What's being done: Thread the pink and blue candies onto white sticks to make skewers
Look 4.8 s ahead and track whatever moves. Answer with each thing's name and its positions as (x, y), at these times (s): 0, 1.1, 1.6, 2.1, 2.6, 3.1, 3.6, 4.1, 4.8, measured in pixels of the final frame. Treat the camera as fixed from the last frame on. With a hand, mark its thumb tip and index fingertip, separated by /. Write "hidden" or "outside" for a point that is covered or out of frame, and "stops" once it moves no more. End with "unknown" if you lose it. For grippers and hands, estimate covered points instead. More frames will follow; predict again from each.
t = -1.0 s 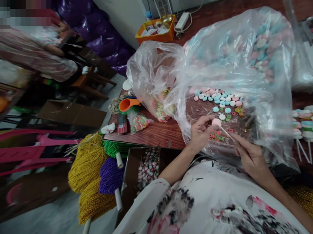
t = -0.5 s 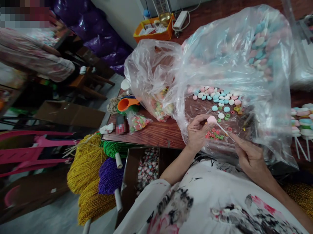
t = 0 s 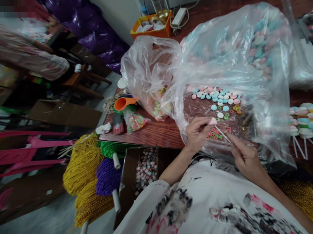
white stick: (224, 135) (227, 131) (243, 120) (245, 120) (241, 122) (236, 125) (231, 132) (228, 137) (230, 130)
pink candy: (213, 122) (226, 128) (244, 126) (247, 125) (243, 128) (239, 130) (235, 136) (232, 141) (236, 137)
green candy ring: (226, 116) (226, 116) (226, 116) (227, 114) (227, 113) (228, 112) (224, 121) (221, 127) (232, 133)
left hand: (214, 126)/(213, 121) (227, 135)/(231, 126) (217, 107)/(217, 107) (226, 117)/(226, 116) (226, 121)/(229, 119) (229, 113)/(232, 109) (223, 123)/(226, 120) (222, 131)/(221, 125) (239, 131)/(234, 118)
right hand: (233, 147)/(224, 135) (227, 140)/(224, 145) (245, 129)/(242, 136) (247, 130)/(243, 137) unknown

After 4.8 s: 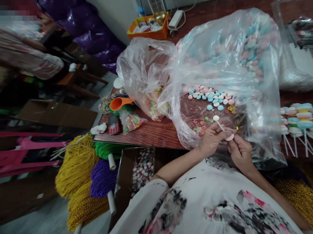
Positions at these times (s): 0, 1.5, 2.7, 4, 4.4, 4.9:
white stick: (224, 130) (233, 123) (222, 124) (219, 131) (217, 129) (225, 124)
pink candy: (229, 136) (236, 130) (227, 130) (222, 135) (221, 134) (230, 134)
green candy ring: (225, 133) (234, 125) (224, 126) (219, 131) (217, 130) (235, 122)
white candy: (216, 118) (216, 118) (212, 113) (211, 119) (209, 119) (228, 127)
left hand: (231, 131)/(228, 118) (212, 107)/(217, 103) (213, 114)/(212, 109) (212, 126)/(215, 123) (213, 125)/(212, 118) (228, 134)/(232, 129)
right hand: (228, 140)/(228, 148) (237, 134)/(238, 143) (229, 136)/(229, 142) (228, 142)/(225, 148) (224, 140)/(224, 147) (227, 138)/(227, 146)

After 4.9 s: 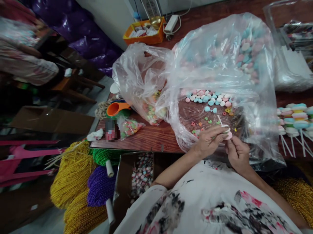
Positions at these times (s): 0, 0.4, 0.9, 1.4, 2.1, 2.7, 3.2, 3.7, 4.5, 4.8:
white stick: (224, 127) (245, 119) (241, 127) (219, 131) hidden hidden (217, 135) (219, 136) (237, 124) (237, 124)
pink candy: (228, 136) (246, 122) (242, 133) (224, 137) hidden hidden (222, 138) (225, 140) (241, 131) (241, 131)
green candy ring: (232, 124) (245, 118) (242, 129) (221, 134) hidden hidden (219, 136) (223, 138) (240, 128) (238, 127)
white candy: (226, 129) (244, 114) (241, 125) (218, 131) hidden hidden (216, 134) (220, 136) (238, 124) (237, 124)
yellow candy ring: (228, 110) (228, 110) (219, 116) (208, 122) (204, 133) (219, 138) hidden hidden (236, 120) (234, 120)
left hand: (227, 137)/(231, 131) (225, 113)/(227, 115) (224, 117)/(226, 119) (212, 125)/(206, 121) (205, 134)/(205, 119) (219, 143)/(222, 138) (215, 138)/(217, 135) (222, 135)/(225, 136) (211, 106)/(213, 107) (211, 105)/(212, 101)
right hand: (226, 141)/(226, 148) (245, 124)/(242, 130) (241, 139)/(239, 146) (228, 143)/(228, 149) unknown

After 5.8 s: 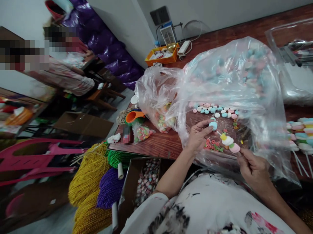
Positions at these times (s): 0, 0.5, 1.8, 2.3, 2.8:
pink candy: (235, 148) (233, 149) (226, 150) (232, 150) (229, 149)
green candy ring: (231, 145) (229, 146) (223, 146) (228, 146) (225, 146)
white candy: (228, 141) (225, 142) (221, 142) stops
blue candy: (213, 126) (212, 129) (217, 133) (219, 137) (216, 138)
left hand: (214, 128)/(213, 121) (215, 133)/(211, 124) (215, 142)/(218, 135) (216, 138)/(219, 134) (212, 134)/(218, 134)
right hand: (238, 155)/(236, 157) (238, 156)/(234, 158) (233, 158)/(228, 161) (239, 158)/(231, 157) (234, 155)/(226, 151)

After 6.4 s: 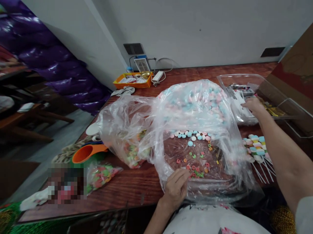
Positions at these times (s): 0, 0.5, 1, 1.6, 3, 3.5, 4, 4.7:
bunch of white sticks: (240, 99) (249, 100) (275, 185) (224, 195) (216, 163) (237, 148) (232, 153) (241, 174)
left hand: (185, 179)/(192, 176) (186, 182)/(194, 179) (188, 183)/(193, 182) (219, 183)/(223, 171) (216, 158)/(217, 158) unknown

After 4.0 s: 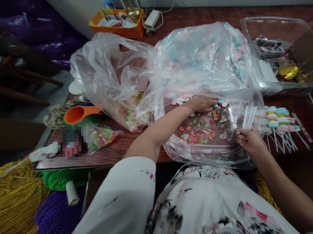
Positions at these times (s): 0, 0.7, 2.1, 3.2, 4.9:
bunch of white sticks: (248, 120) (261, 143) (249, 140) (252, 136) (221, 141)
blue candy: hidden (209, 132) (206, 134) (218, 110) (201, 126)
right hand: (236, 130)/(240, 125) (233, 138)/(228, 141) (230, 139)/(230, 142) (233, 139)/(233, 148) (212, 149)/(210, 154)

